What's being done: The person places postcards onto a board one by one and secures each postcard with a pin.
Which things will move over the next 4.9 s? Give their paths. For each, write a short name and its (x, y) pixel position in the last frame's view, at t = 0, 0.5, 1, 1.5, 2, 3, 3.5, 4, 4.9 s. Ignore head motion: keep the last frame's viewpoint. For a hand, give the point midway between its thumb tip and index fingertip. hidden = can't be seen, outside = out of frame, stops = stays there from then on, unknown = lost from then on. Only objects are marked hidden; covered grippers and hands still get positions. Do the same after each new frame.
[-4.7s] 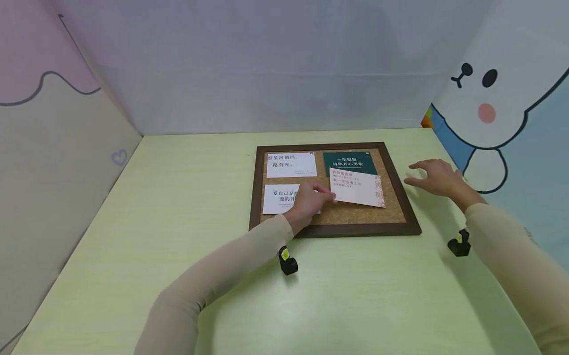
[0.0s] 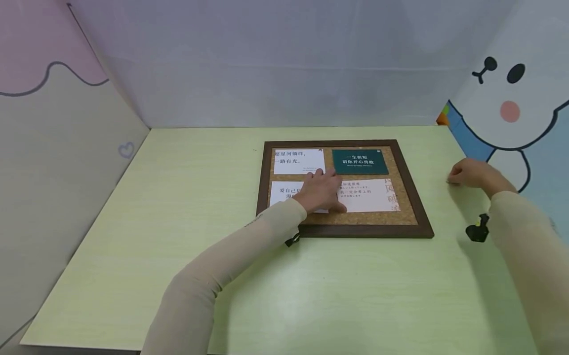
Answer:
small metal pin: hidden hidden hidden hidden hidden (437, 171) hidden hidden (389, 182)

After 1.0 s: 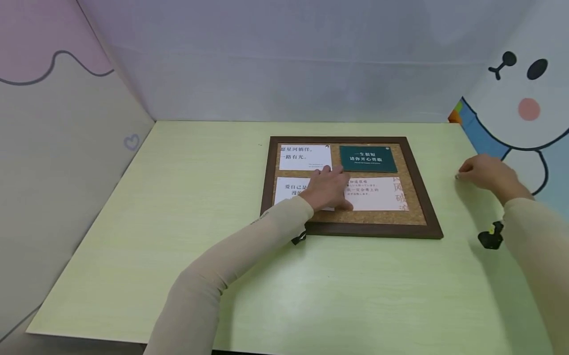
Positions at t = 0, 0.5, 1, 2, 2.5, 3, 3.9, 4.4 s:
small metal pin: hidden hidden hidden (448, 170) hidden hidden (398, 181) (396, 181)

